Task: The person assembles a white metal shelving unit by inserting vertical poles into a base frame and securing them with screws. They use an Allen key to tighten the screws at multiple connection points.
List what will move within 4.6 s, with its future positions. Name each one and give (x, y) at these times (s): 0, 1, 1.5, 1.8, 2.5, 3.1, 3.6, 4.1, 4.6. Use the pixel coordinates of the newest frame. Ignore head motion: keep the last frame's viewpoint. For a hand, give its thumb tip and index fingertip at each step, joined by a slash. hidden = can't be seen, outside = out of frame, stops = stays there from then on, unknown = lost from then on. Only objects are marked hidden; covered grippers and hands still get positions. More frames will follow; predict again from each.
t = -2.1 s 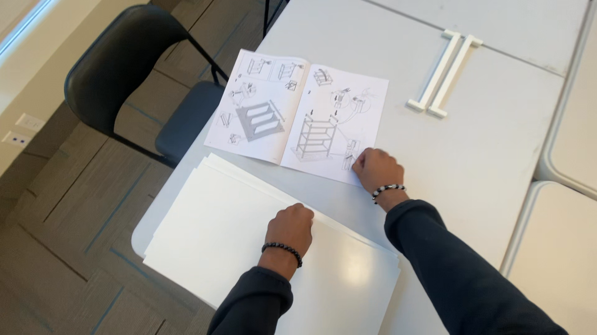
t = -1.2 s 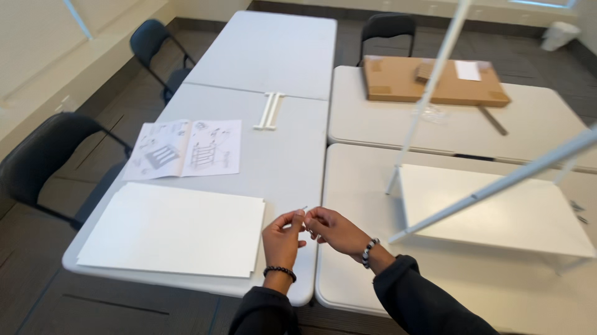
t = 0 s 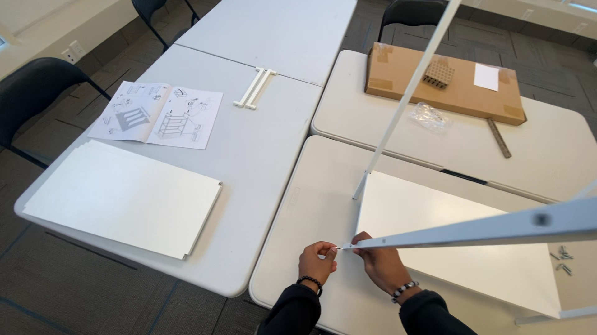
small silver Allen key: (338, 248) (346, 247) (345, 257) (349, 246) (347, 243) (342, 242) (345, 252) (350, 247) (351, 247)
left hand: (336, 249)/(337, 251) (341, 245)/(343, 246) (348, 248)/(348, 249) (346, 242)/(348, 245) (345, 235)/(349, 245) (348, 250)/(344, 241) (347, 266)/(346, 249) (347, 270)/(352, 247) (343, 261)/(352, 248)
right hand: (358, 249)/(355, 249) (358, 247)/(359, 244) (360, 247)/(358, 245) (361, 246)/(356, 245) (365, 239)/(366, 239) (364, 243)/(365, 241) (366, 236)/(368, 234) stops

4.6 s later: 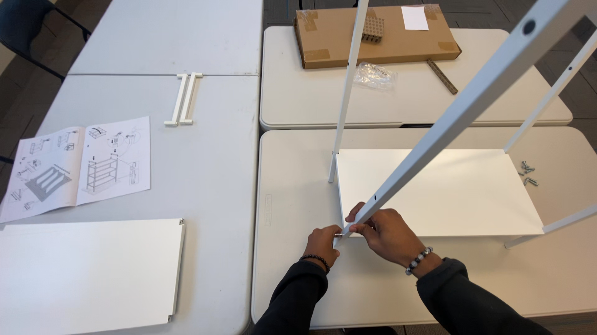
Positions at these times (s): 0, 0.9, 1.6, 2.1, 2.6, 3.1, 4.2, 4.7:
small silver Allen key: (338, 235) (339, 239) (339, 236) (338, 237) (339, 235) (340, 235) (342, 247) (414, 263)
left hand: (334, 252)/(339, 235) (331, 251)/(344, 236) (332, 249)/(341, 236) (335, 250)/(345, 236) (334, 248)/(342, 234) (333, 244)/(340, 237) (340, 236)/(341, 232) (422, 256)/(419, 252)
right hand: (350, 224)/(351, 222) (353, 233)/(353, 231) (352, 227)/(353, 224) (353, 231)/(354, 228) (352, 227)/(353, 225) (352, 225)/(354, 226) (355, 231)/(355, 217) (419, 267)/(412, 257)

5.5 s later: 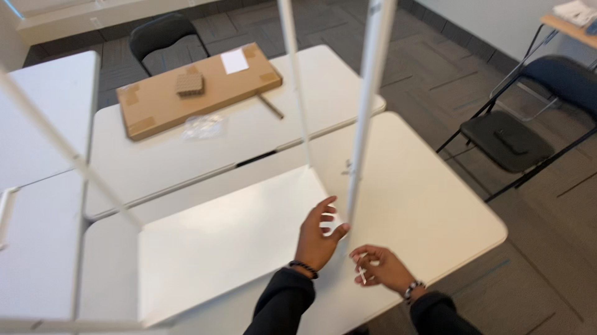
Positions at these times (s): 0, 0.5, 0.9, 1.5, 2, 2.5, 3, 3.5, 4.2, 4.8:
small silver Allen key: (362, 272) (367, 246) (363, 235) (359, 226) (356, 222) (351, 221) (339, 212) (351, 222) (358, 225) (350, 227)
left hand: (348, 228)/(339, 204) (364, 196)/(366, 185) (365, 206)/(372, 201) (365, 194)/(369, 190) (353, 207)/(361, 201) (345, 208)/(357, 201) (352, 204)/(353, 198) (351, 205)/(352, 200) (345, 213)/(354, 208) (347, 222)/(354, 222)
right hand: (356, 261)/(351, 260) (364, 236)/(363, 240) (357, 224)/(356, 229) (352, 217)/(352, 221) (350, 217)/(351, 221) (348, 213)/(347, 217) (343, 213)/(338, 209) (360, 207)/(351, 224) (354, 218)/(359, 236) (350, 221)/(353, 238)

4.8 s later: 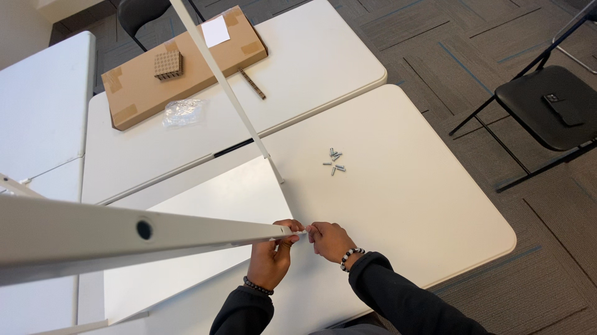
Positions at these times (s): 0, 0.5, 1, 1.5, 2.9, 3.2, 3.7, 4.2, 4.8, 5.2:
left hand: (291, 235)/(296, 237) (289, 233)/(295, 234) (290, 232)/(296, 229) (290, 235)/(293, 228) (287, 232)/(289, 236) (287, 233)/(290, 236) (290, 233)/(295, 236) (291, 225)/(291, 228) stops
right hand: (309, 225)/(312, 243) (306, 228)/(302, 228) (294, 234)/(282, 223) (295, 241)/(285, 230) (327, 243)/(303, 230) (309, 234)/(304, 236) (313, 237)/(309, 240) (307, 226)/(307, 239) (317, 215)/(310, 245) (310, 228)/(306, 238)

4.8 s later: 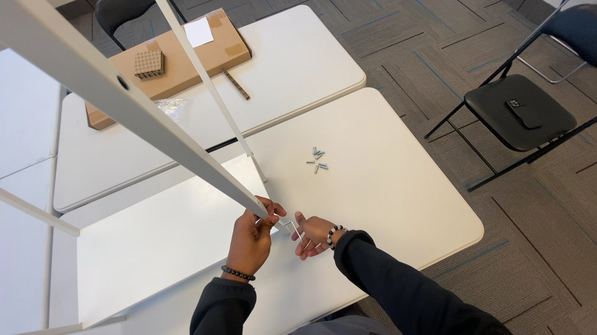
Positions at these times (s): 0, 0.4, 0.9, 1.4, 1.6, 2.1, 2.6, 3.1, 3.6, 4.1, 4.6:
small silver Allen key: (296, 230) (293, 227) (293, 230) (298, 219) (295, 216) (293, 208) (281, 189) (270, 176) (266, 176) (263, 177) (259, 180)
left hand: (275, 214)/(273, 216) (274, 216)/(274, 217) (273, 217)/(274, 220) (263, 216)/(273, 209) (250, 209)/(276, 218) (247, 187)/(259, 195) (241, 128)/(228, 114) (238, 155)/(232, 150) (239, 157)/(235, 152) (231, 152)/(232, 150) (231, 149)/(231, 149)
right hand: (300, 211)/(293, 241) (293, 223)/(289, 234) (291, 231)/(292, 236) (291, 220)/(293, 226) (289, 214)/(289, 221) (287, 204)/(286, 212) (278, 186)/(275, 188) (265, 172)/(265, 172) (263, 172)/(262, 173) (259, 172)/(259, 174) (260, 178)/(258, 173)

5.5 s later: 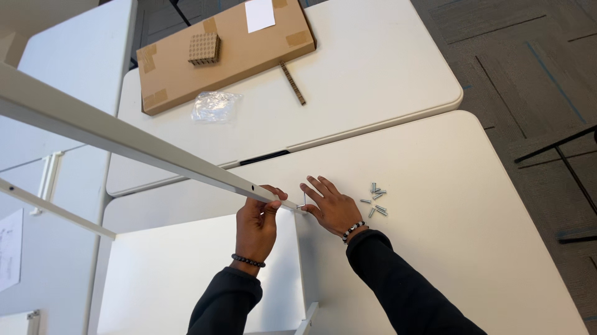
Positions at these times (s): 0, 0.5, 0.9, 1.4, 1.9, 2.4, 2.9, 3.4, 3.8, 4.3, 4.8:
small silver Allen key: (304, 199) (303, 206) (304, 204) (303, 207) (303, 207) (304, 207) (303, 207) (312, 204) (322, 217) (294, 273) outside
left hand: (277, 198)/(278, 194) (277, 200)/(279, 197) (279, 198)/(280, 195) (279, 200)/(281, 198) (280, 200)/(281, 198) (280, 201)/(282, 198) (282, 204)/(283, 203) (281, 203)/(283, 201) (281, 206)/(277, 195) (290, 282)/(304, 270) outside
right hand: (304, 206)/(303, 186) (310, 205)/(307, 203) (306, 203)/(303, 200) (310, 206)/(305, 212) (310, 208)/(306, 213) (312, 208)/(305, 213) (314, 209)/(306, 212) (323, 202)/(316, 205) (321, 211)/(318, 210) (289, 284)/(287, 269) outside

